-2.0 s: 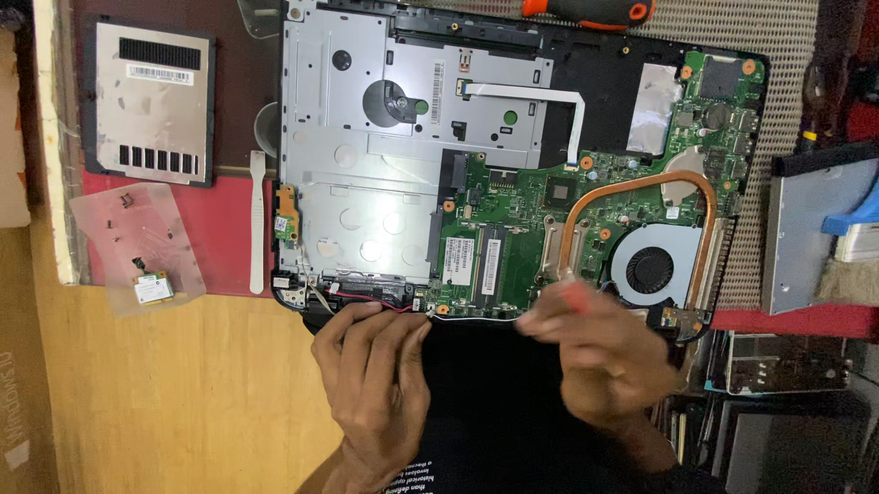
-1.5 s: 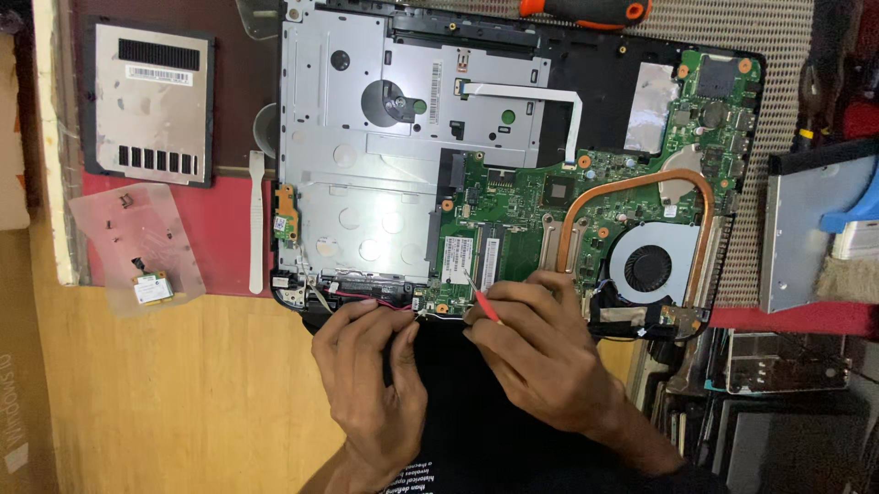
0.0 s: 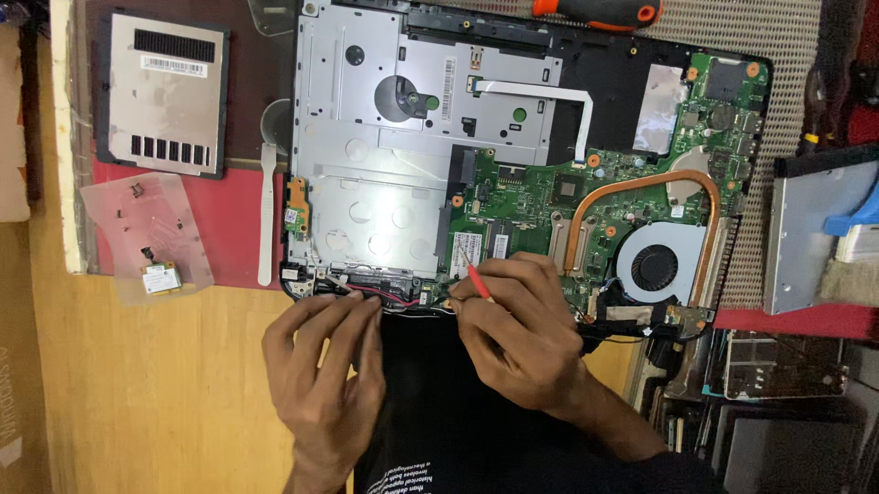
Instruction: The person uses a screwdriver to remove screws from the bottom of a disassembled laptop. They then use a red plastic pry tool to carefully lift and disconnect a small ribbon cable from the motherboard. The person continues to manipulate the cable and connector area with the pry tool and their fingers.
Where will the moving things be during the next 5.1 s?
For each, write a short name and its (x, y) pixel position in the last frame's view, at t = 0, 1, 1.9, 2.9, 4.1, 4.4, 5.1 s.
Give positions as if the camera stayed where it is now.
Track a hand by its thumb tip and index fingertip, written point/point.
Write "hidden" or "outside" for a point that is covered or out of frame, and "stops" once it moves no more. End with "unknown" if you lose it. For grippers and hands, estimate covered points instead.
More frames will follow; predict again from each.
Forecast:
small red and yellow pry tool: (479, 284) (473, 304) (460, 307) (468, 302) (460, 285) (468, 289) (449, 286)
thin white antenna wire: (419, 310) (419, 317) (428, 321) (436, 321) (435, 312) (436, 316) (426, 320)
left hand: (375, 304)/(374, 299) (371, 309)/(375, 302) (369, 314)/(371, 303) (358, 312)/(373, 339) (419, 324)/(412, 299) (425, 316)/(424, 306) (421, 324)/(418, 314)
right hand: (455, 295)/(463, 314) (440, 317)/(462, 342) (448, 320)/(462, 345) (454, 317)/(468, 341) (439, 308)/(456, 326) (442, 317)/(461, 334) (429, 311)/(445, 328)

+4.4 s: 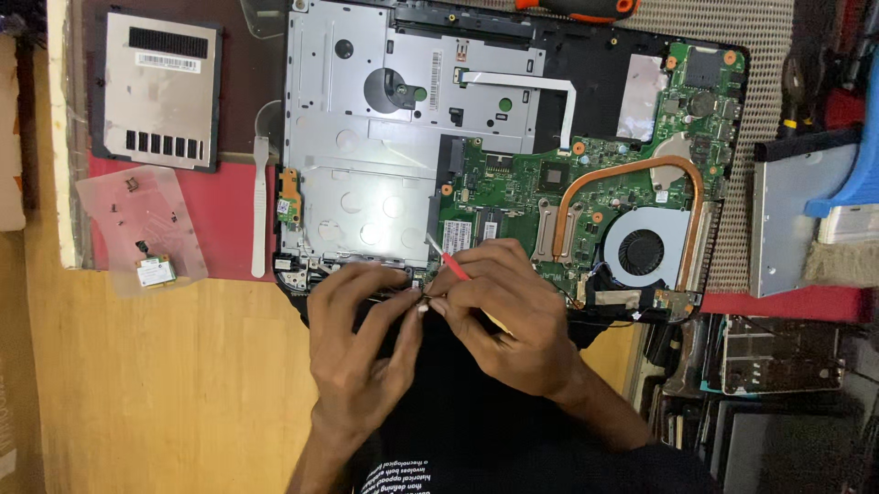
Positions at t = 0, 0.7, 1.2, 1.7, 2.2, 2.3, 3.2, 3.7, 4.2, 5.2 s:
small red and yellow pry tool: (457, 269) (440, 268) (445, 287) (455, 280) (450, 279) (446, 280) (456, 269) (455, 266) (461, 266) (447, 261)
left hand: (417, 299)/(416, 290) (413, 307)/(409, 297) (413, 310)/(413, 309) (415, 307)/(412, 296) (412, 309)/(413, 301) (413, 307)/(410, 304) (418, 310)/(422, 300) (420, 308)/(419, 298) (418, 303)/(415, 298) (421, 301)/(419, 305)

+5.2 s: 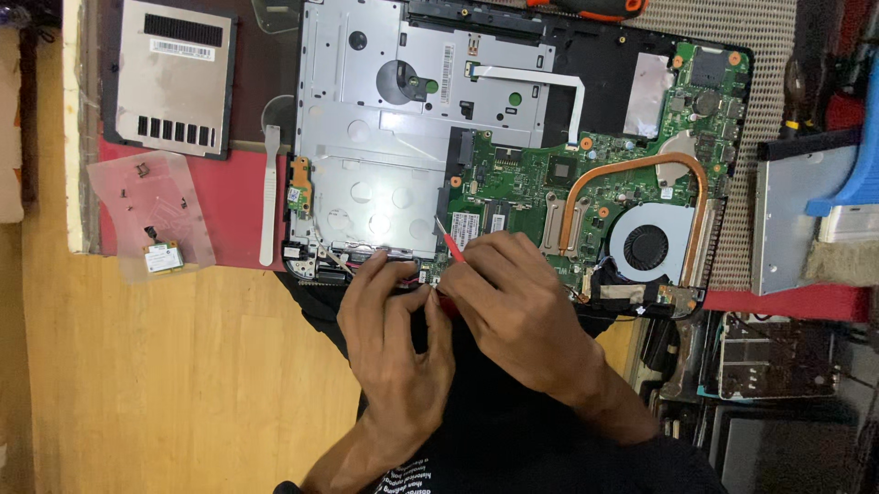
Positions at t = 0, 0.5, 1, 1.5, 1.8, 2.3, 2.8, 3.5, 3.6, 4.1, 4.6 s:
left hand: (428, 290)/(426, 294) (426, 310)/(434, 289) (428, 304)/(434, 293) (427, 305)/(433, 293) (413, 306)/(424, 291) (418, 306)/(432, 291) (421, 304)/(431, 287) (404, 285)/(422, 280) (399, 282)/(417, 282) (413, 284)/(422, 281) (423, 282)/(419, 277)

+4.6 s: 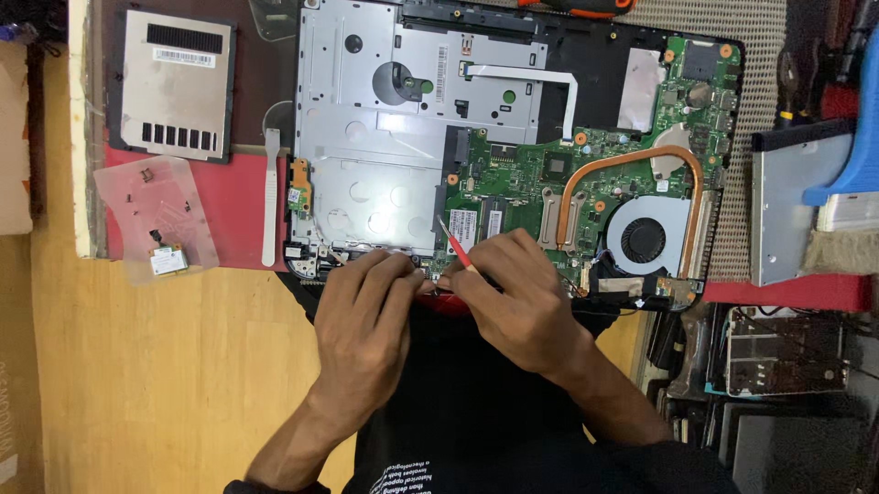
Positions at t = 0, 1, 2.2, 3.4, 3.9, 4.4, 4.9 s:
small red and yellow pry tool: (461, 255) (461, 264) (452, 248) (531, 304) (469, 286) stops
left hand: (422, 277)/(418, 273) (411, 282)/(423, 273) (409, 278)/(422, 284) (406, 279)/(423, 275) (410, 278)/(424, 276) (412, 276)/(426, 274) (403, 289)/(422, 292)
right hand: (453, 266)/(460, 283) (454, 271)/(460, 285) (451, 268)/(476, 286) (512, 307)/(499, 291) (474, 287)/(474, 282) (481, 289)/(484, 288) (475, 289)/(482, 291)

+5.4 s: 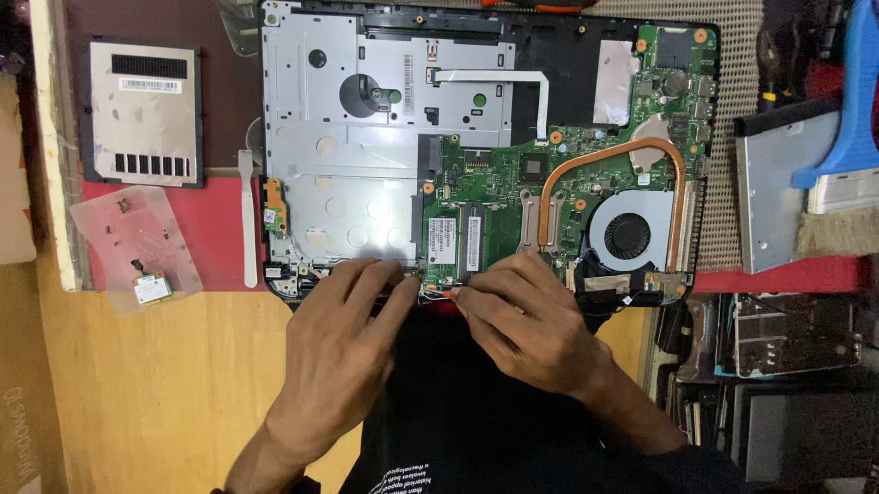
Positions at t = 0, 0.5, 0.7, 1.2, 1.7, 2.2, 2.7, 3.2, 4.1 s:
left hand: (371, 297)/(409, 275) (377, 292)/(412, 276) (417, 317)/(409, 280) (306, 302)/(319, 305) (411, 302)/(412, 287) (419, 287)/(418, 275) (409, 296)/(406, 282) (416, 299)/(406, 302) (412, 308)/(405, 302)
right hand: (456, 296)/(461, 298) (455, 298)/(460, 301) (458, 298)/(460, 297) (474, 293)/(473, 291) (473, 290)/(468, 286) (476, 290)/(471, 286) (470, 291)/(467, 287) (463, 296)/(465, 292) (453, 297)/(455, 296)

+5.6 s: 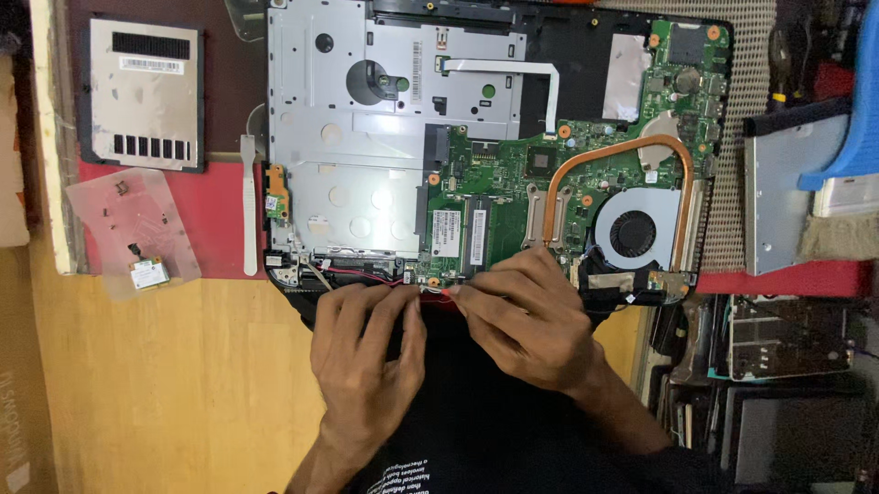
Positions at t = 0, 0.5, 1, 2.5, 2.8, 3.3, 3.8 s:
right hand: (458, 297)/(459, 295) (458, 300)/(458, 301) (459, 298)/(460, 300) (459, 297)/(455, 296) (460, 292)/(455, 290) (456, 290)/(452, 288) (454, 287)/(451, 280)

